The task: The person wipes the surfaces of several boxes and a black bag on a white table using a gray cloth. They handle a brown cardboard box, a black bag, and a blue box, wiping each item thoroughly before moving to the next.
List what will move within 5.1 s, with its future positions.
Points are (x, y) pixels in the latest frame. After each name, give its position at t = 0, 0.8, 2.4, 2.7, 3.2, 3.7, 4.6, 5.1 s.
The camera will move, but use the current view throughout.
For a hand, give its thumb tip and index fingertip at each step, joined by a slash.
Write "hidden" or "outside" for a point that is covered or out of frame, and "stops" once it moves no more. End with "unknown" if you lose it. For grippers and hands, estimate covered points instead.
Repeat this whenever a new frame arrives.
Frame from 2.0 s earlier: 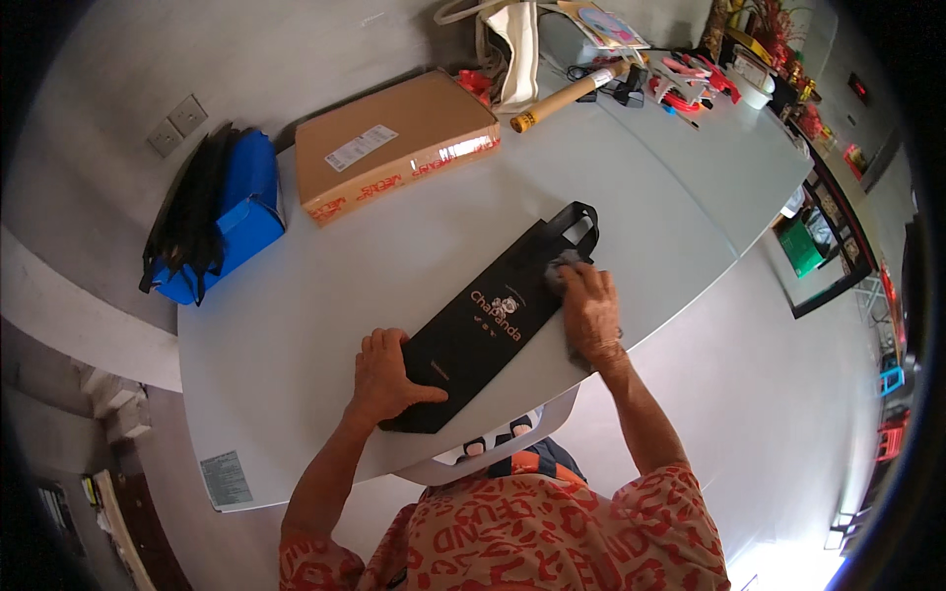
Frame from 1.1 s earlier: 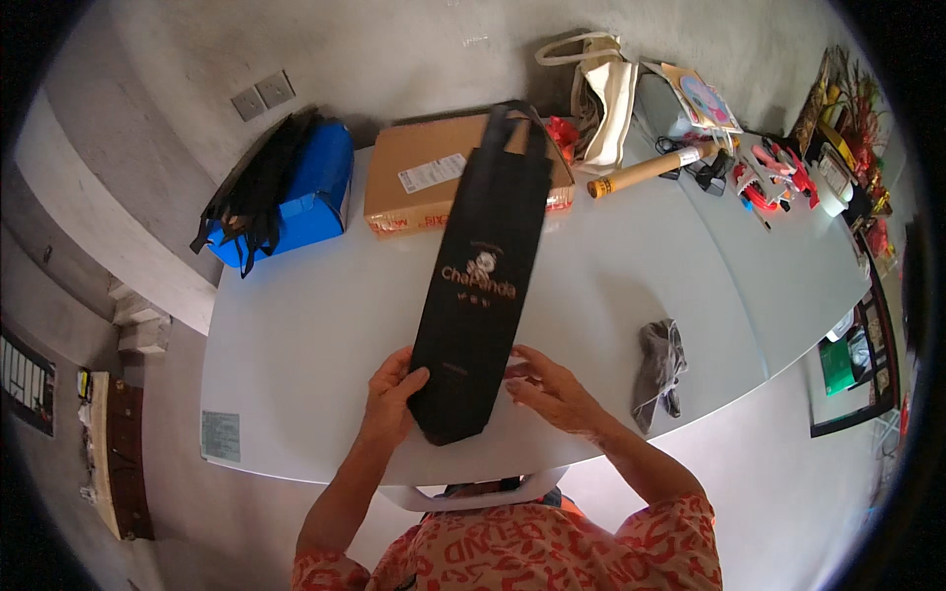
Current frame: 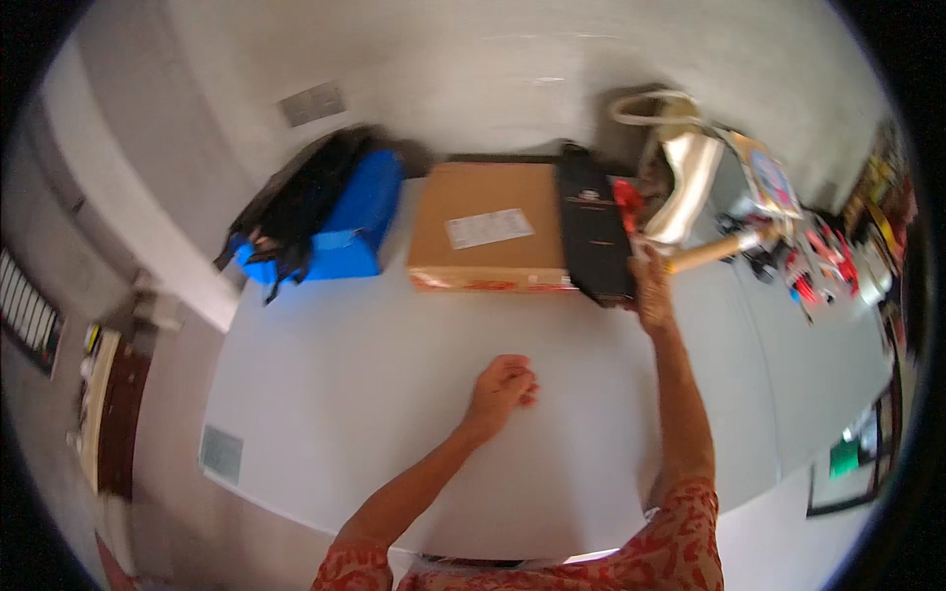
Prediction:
black ChaPanda Coffee bag: (281, 195) (276, 189) (508, 481) (523, 480) (532, 472) (573, 475) (559, 473) (562, 469)
gray cloth: (685, 471) (685, 471) (685, 471) (685, 471) (681, 458) (629, 473) (659, 476) (620, 470)
left hand: (530, 374)/(529, 363) (282, 221)/(260, 201) (408, 495)/(423, 485) (467, 508)/(496, 484) (500, 496)/(529, 471) (551, 510)/(584, 481) (564, 512)/(595, 484) (568, 508)/(596, 481)
right hand: (637, 260)/(643, 247) (612, 381)/(606, 373) (598, 521)/(638, 505) (594, 520)/(634, 507) (676, 466)/(693, 444) (617, 489)/(622, 466) (658, 484)/(670, 467) (614, 486)/(622, 467)

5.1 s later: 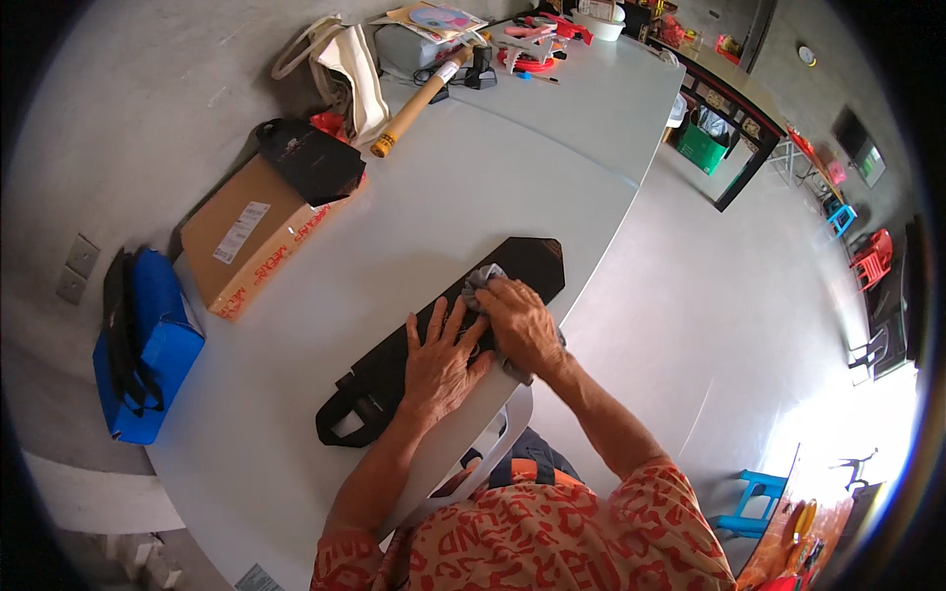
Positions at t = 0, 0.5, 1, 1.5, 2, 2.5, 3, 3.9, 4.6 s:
black ChaPanda Coffee bag: (446, 334) (437, 346) (446, 337) (461, 317) (475, 311) (472, 313) (475, 312) (476, 307) (472, 302)
gray cloth: (486, 290) (516, 250) (489, 280) (510, 248) (457, 311) (541, 233) (549, 252) (480, 276) (461, 270)
left hand: (491, 356)/(484, 317) (491, 361)/(484, 321) (489, 358)/(469, 311) (457, 387)/(447, 341) (465, 388)/(455, 344) (467, 388)/(455, 343) (469, 389)/(463, 346) (473, 385)/(466, 343) (425, 385)/(416, 350)
right hand: (501, 307)/(489, 288) (523, 252)/(520, 234) (500, 305)/(491, 278) (515, 262)/(508, 237) (474, 327)/(460, 304) (539, 243)/(548, 215) (548, 268)/(557, 239) (497, 296)/(483, 270) (472, 291)/(459, 264)

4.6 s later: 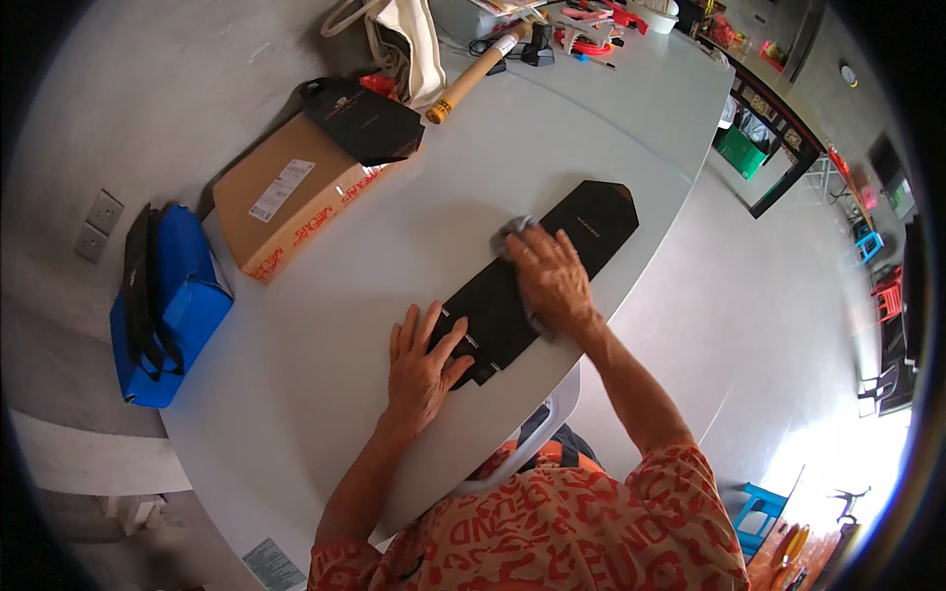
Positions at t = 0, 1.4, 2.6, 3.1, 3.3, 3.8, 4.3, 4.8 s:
black ChaPanda Coffee bag: (525, 281) (536, 275) (537, 276) (533, 277) (533, 277) (535, 278) (531, 276) (545, 343)
gray cloth: (516, 247) (469, 306) (530, 242) (597, 202) (558, 220) (487, 278) (587, 191) (640, 276)
left hand: (467, 362)/(463, 325) (472, 366)/(459, 334) (469, 369)/(459, 338) (471, 370)/(460, 338) (472, 366)/(464, 334) (470, 366)/(473, 328) (491, 384)/(474, 338) (517, 434)/(501, 382)
right hand: (524, 269)/(514, 240) (486, 321)/(467, 295) (543, 258)/(528, 230) (603, 205)/(597, 182) (568, 234)/(555, 211) (510, 291)/(489, 275) (594, 195)/(583, 177) (649, 268)/(646, 242)

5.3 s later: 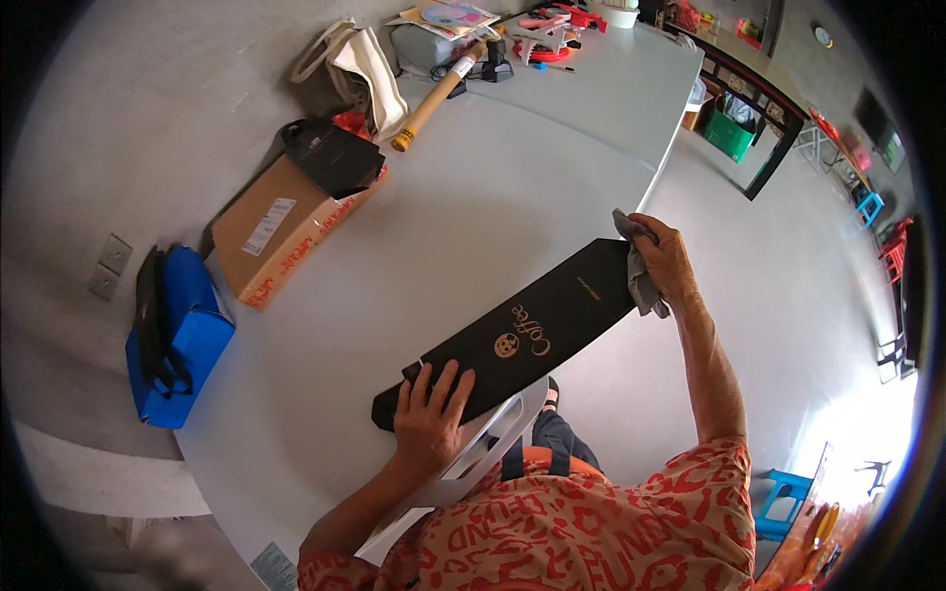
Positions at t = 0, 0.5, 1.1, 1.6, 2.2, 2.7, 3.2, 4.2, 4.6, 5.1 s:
black ChaPanda Coffee bag: (514, 332) (502, 301) (507, 315) (509, 313) (507, 314) (507, 314) (504, 314) (507, 293) stops
gray cloth: (639, 263) (590, 212) (548, 232) (528, 242) (580, 216) (504, 263) (511, 257) (453, 311) (503, 267) (471, 300)
left hand: (467, 412)/(468, 377) (442, 336)/(442, 329) (456, 352)/(445, 363) (459, 348)/(448, 358) (458, 350)/(444, 365) (459, 347)/(445, 357) (460, 350)/(448, 359) (440, 338)/(441, 356) stops
right hand: (638, 236)/(630, 219) (606, 219)/(601, 184) (557, 240)/(550, 217) (540, 255)/(529, 235) (582, 211)/(590, 195) (517, 288)/(502, 261) (524, 279)/(514, 251) (477, 327)/(459, 299) (517, 282)/(503, 255) (497, 317)/(475, 296)

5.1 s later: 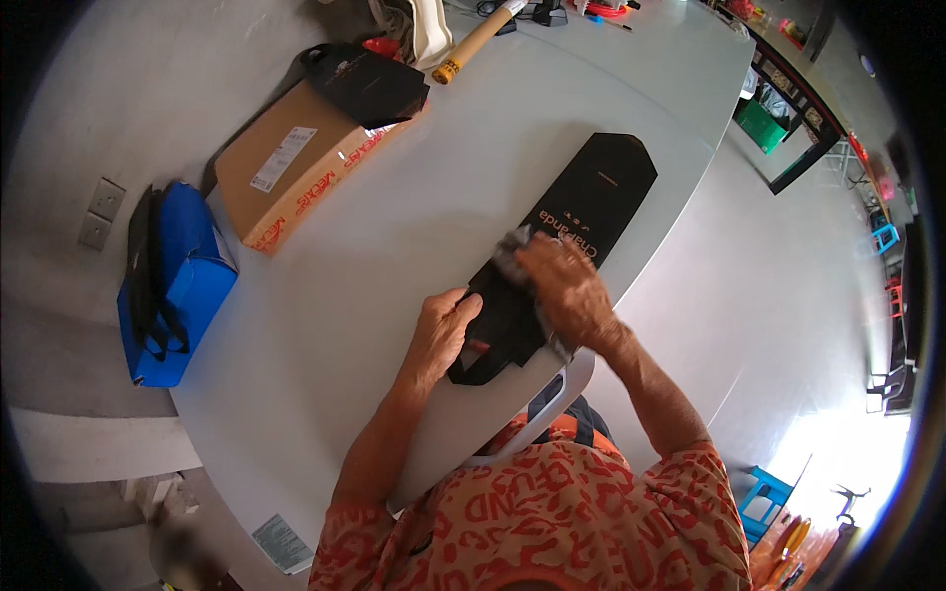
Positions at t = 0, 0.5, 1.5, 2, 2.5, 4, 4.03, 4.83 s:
black ChaPanda Coffee bag: (550, 254) (555, 249) (505, 293) (486, 310) (486, 300) (500, 289) (503, 289) (482, 294)
gray cloth: (516, 259) (585, 200) (528, 271) (577, 223) (610, 240) (692, 270) (699, 277) (595, 251)
left hand: (478, 295)/(472, 315) (472, 281)/(477, 302) (409, 283)/(396, 262) (563, 340)/(551, 282) (580, 309)/(582, 257) (573, 307)/(562, 250) (564, 304)/(553, 249) (502, 319)/(483, 269)
right hand: (542, 281)/(521, 255) (598, 217)/(584, 186) (548, 295)/(531, 267) (594, 236)/(584, 209) (619, 257)/(615, 226) (690, 248)/(695, 216) (699, 249)/(700, 220) (595, 261)/(602, 221)

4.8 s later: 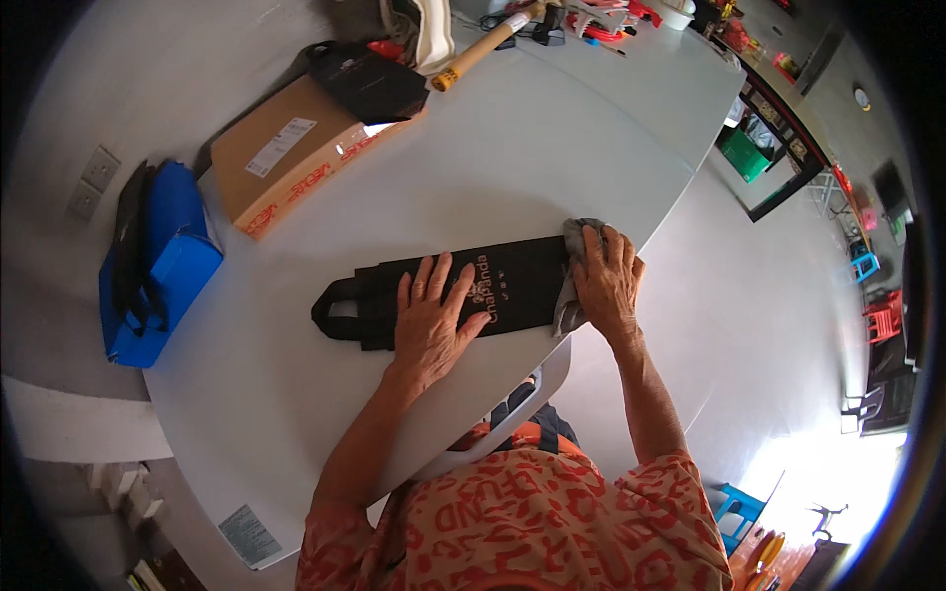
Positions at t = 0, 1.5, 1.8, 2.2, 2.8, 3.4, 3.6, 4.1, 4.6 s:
black ChaPanda Coffee bag: (466, 293) (485, 240) (476, 253) (522, 294) (510, 288) stops
gray cloth: (576, 259) (633, 318) (563, 395) (509, 339) (490, 256) (483, 229) (486, 286) (508, 285) (483, 243)
left hand: (483, 318)/(469, 268) (533, 337)/(526, 333) (482, 303)/(478, 279) (482, 297)/(484, 293) (487, 324)/(471, 302) (484, 318)/(471, 320) (481, 311)/(476, 309) (481, 314)/(468, 314) (482, 319)/(466, 327)
right hand: (576, 268)/(586, 230) (629, 317)/(640, 296) (567, 400)/(576, 369) (526, 376)/(512, 339) (515, 266)/(490, 240) (503, 241)/(482, 216) (509, 300)/(484, 274) (529, 302)/(510, 273) (504, 257)/(482, 234)

